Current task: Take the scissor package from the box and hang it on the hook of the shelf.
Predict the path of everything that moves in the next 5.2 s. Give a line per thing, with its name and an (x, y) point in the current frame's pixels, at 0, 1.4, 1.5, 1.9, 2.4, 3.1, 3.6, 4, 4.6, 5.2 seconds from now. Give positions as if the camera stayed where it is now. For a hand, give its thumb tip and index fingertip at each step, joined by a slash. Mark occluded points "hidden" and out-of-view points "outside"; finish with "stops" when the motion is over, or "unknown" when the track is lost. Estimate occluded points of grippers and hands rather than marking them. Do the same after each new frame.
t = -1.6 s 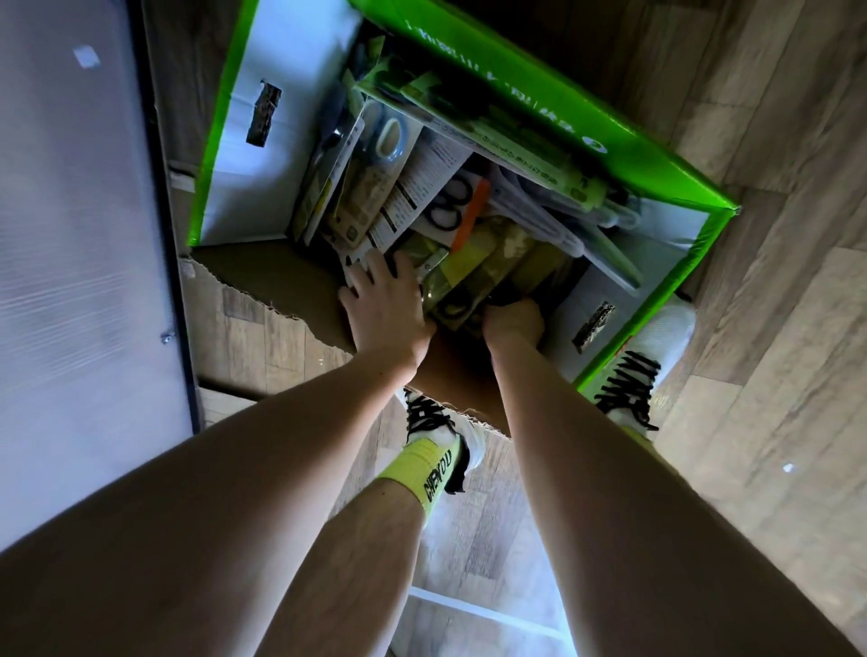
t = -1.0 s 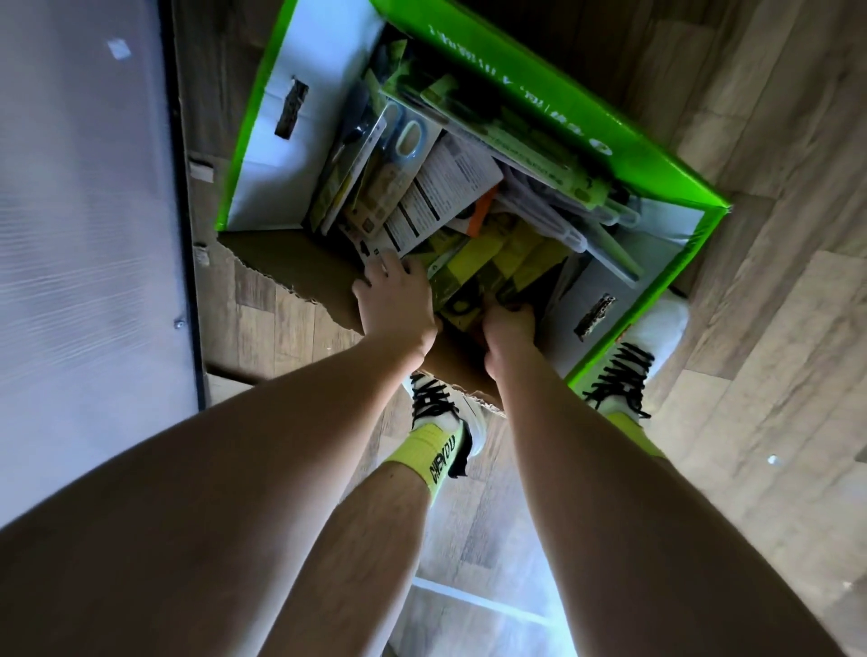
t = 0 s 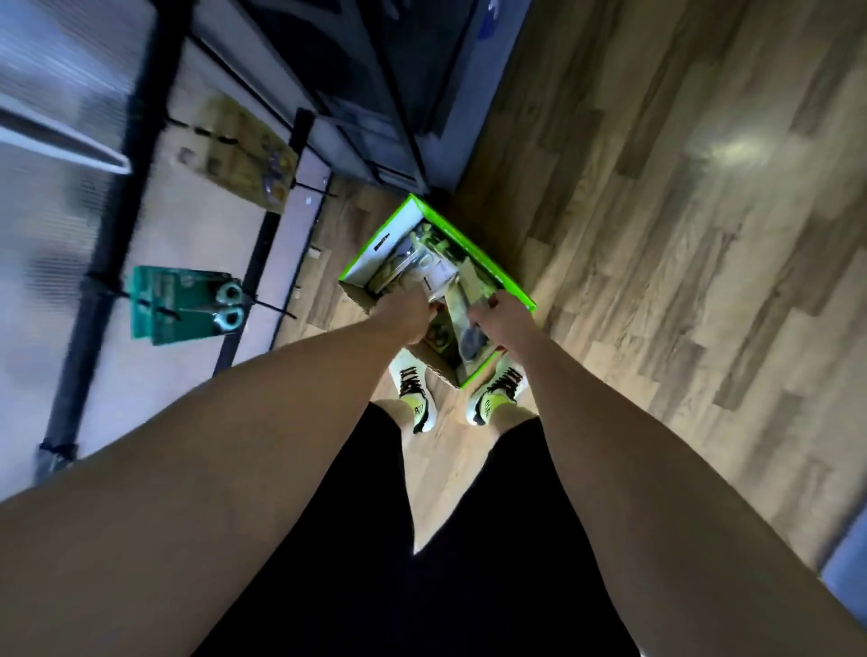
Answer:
yellow-green scissors package: (469, 318) outside outside outside outside outside outside outside outside outside
left hand: (418, 317)/(413, 304) outside outside outside outside outside outside outside outside outside
right hand: (469, 309)/(481, 311) outside outside outside outside outside outside outside outside outside

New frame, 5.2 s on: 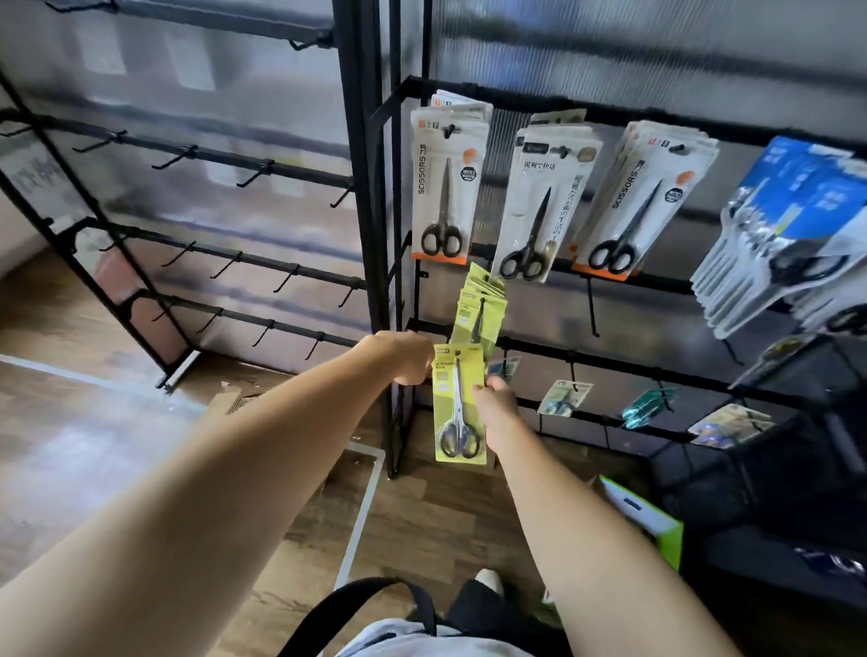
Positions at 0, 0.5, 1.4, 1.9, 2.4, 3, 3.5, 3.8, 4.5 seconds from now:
yellow-green scissors package: (459, 404) (481, 368) (472, 330) stops
left hand: (409, 368)/(422, 366) (437, 346)/(448, 344) (448, 364)/(462, 358) (556, 469)/(567, 466) (703, 548)/(719, 526) (740, 547)/(740, 539) (670, 545)/(681, 548) (637, 555)/(641, 554) (580, 546)/(586, 549)
right hand: (476, 392)/(473, 387) (502, 352)/(497, 350) (488, 391)/(497, 388) (589, 517)/(608, 507) (744, 608)/(754, 607) (768, 600)/(778, 612) (674, 584)/(679, 589) (634, 583)/(637, 591) (577, 574)/(576, 585)

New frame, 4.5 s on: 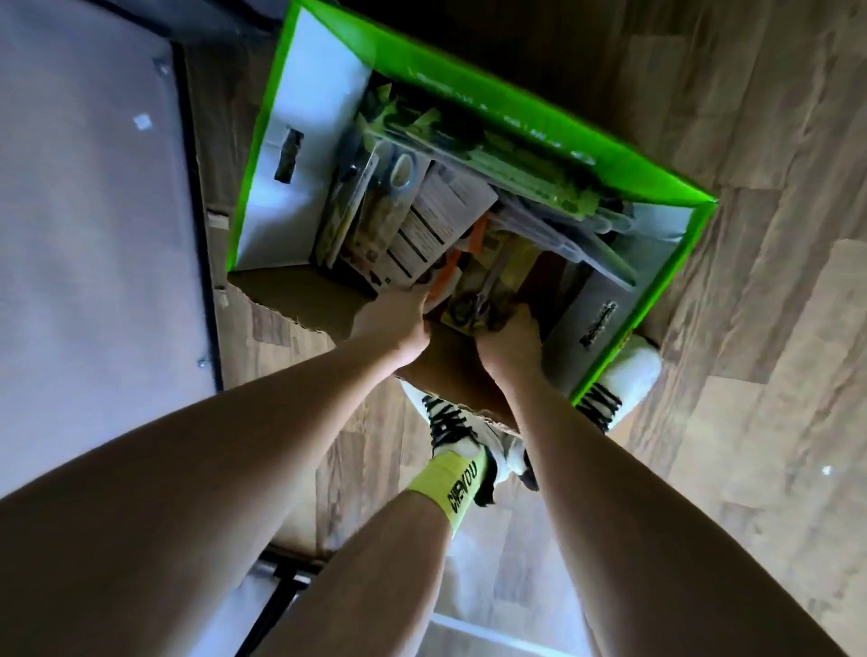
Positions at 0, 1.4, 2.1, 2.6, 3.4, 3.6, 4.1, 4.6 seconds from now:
yellow-green scissors package: (488, 282) (473, 309) (181, 517) hidden hidden hidden hidden hidden
white and orange scissors package: (433, 224) (407, 268) (192, 326) hidden hidden hidden hidden hidden
left hand: (421, 320)/(427, 292) (416, 319)/(411, 280) (175, 344)/(198, 278) unknown
right hand: (481, 327)/(502, 315) (474, 323)/(473, 307) (399, 366)/(408, 358) unknown

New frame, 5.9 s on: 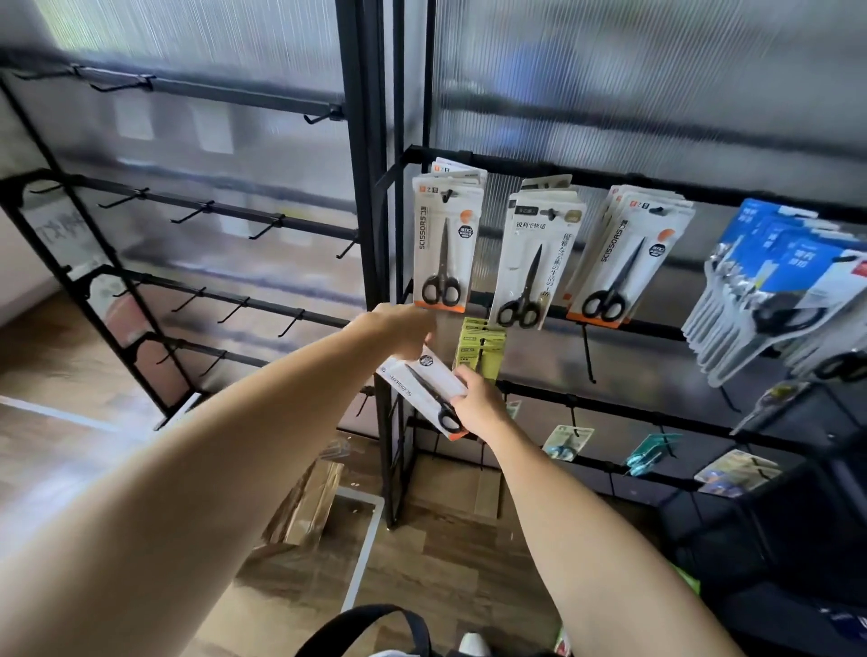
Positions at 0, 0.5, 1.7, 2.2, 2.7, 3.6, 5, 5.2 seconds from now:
white and orange scissors package: (428, 390) (450, 304) (438, 249) stops
white and orange scissors package: hidden hidden hidden hidden hidden (716, 612) (626, 626) (626, 625)
white and orange scissors package: hidden hidden hidden hidden hidden (692, 598) (606, 605) (608, 603)
left hand: (408, 342)/(431, 336) (408, 246)/(404, 239) (458, 331)/(463, 327) (616, 453)/(620, 438) (751, 576)/(753, 558) (678, 586)/(682, 591) (599, 610)/(602, 619) (599, 615)/(610, 626)
right hand: (461, 397)/(451, 385) (467, 311)/(469, 312) (493, 382)/(503, 371) (654, 500)/(664, 484) (770, 640)/(780, 636) (699, 629)/(705, 639) (619, 633)/(613, 635) (620, 632)/(614, 634)

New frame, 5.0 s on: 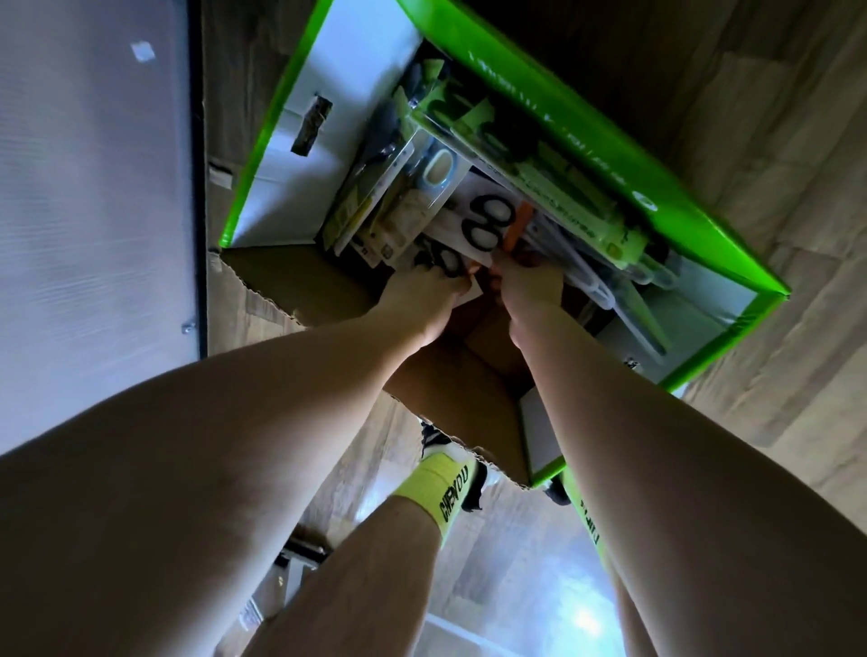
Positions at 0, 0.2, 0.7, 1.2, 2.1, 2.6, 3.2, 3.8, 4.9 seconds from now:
white and orange scissors package: (481, 217) (480, 218) (478, 218) (474, 229) (600, 326) hidden hidden hidden hidden
white and orange scissors package: (436, 260) (434, 255) (422, 257) (436, 273) (463, 447) hidden hidden hidden hidden
left hand: (445, 290)/(464, 273) (455, 291)/(478, 261) (459, 294)/(474, 279) (440, 311)/(473, 283) (382, 469)/(410, 406) unknown
right hand: (492, 250)/(496, 257) (491, 247)/(494, 257) (492, 248)/(499, 252) (488, 262)/(491, 272) (702, 331)/(728, 275) unknown

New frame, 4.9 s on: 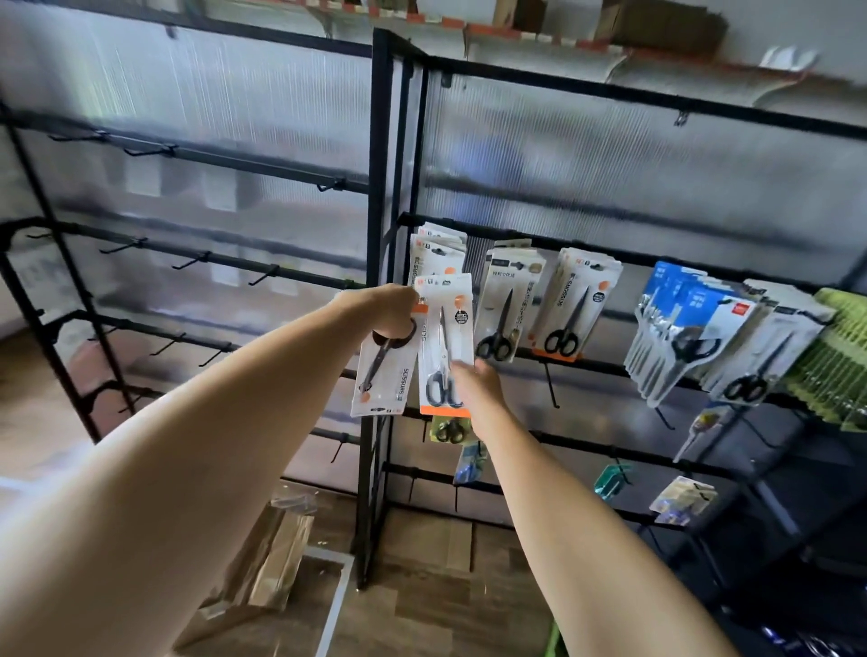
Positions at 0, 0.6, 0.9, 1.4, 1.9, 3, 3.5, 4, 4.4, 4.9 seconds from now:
white and orange scissors package: (446, 344) (440, 303) (435, 307) (435, 291) (442, 275) stops
white and orange scissors package: (387, 363) (377, 332) (377, 324) (378, 331) (408, 356) (591, 361) (591, 316) (583, 315) stops
left hand: (395, 320)/(408, 311) (383, 293)/(405, 279) (384, 283)/(403, 270) (382, 288)/(404, 283) (399, 307)/(424, 296) (554, 306)/(575, 300) (572, 274)/(579, 274) (573, 276)/(576, 271) (568, 307)/(574, 306) (623, 459)/(632, 452)
right hand: (451, 365)/(458, 360) (456, 324)/(459, 327) (445, 329)/(450, 332) (428, 340)/(451, 345) (421, 412)/(429, 395) (619, 311)/(612, 307) (610, 270)/(602, 269) (617, 265)/(604, 265) (615, 316)/(617, 309) (653, 491)/(661, 482)

